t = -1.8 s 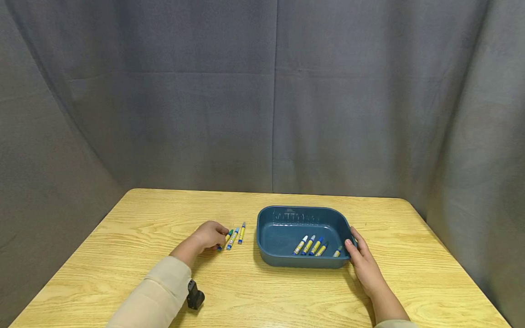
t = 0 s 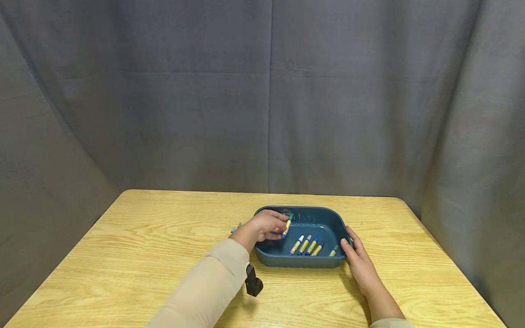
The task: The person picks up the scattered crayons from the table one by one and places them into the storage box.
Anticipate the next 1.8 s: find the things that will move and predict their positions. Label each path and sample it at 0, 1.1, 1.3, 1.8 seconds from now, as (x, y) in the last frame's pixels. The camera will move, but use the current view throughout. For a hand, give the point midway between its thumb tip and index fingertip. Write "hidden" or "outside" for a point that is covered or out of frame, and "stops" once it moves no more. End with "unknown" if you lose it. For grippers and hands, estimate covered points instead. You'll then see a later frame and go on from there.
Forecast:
green crayon with yellow wrapper: (287, 226) (291, 239) stops
left hand: (288, 220) (292, 234) (292, 233) (285, 213)

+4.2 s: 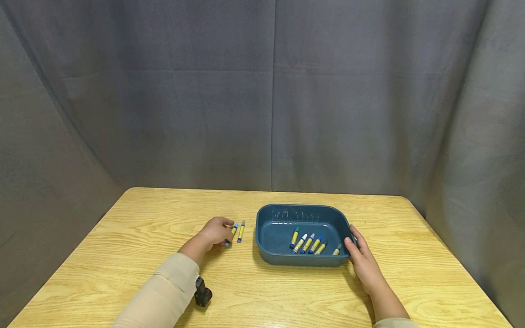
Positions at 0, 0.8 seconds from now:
light blue crayon with yellow wrapper: (231, 234) (256, 215)
left hand: (235, 226) (259, 208)

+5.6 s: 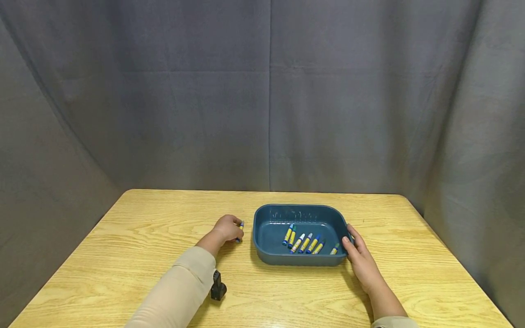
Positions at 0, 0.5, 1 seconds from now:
gray crayon with yellow wrapper: (240, 231) (247, 221) (267, 208)
left hand: (244, 225) (251, 215) (269, 204)

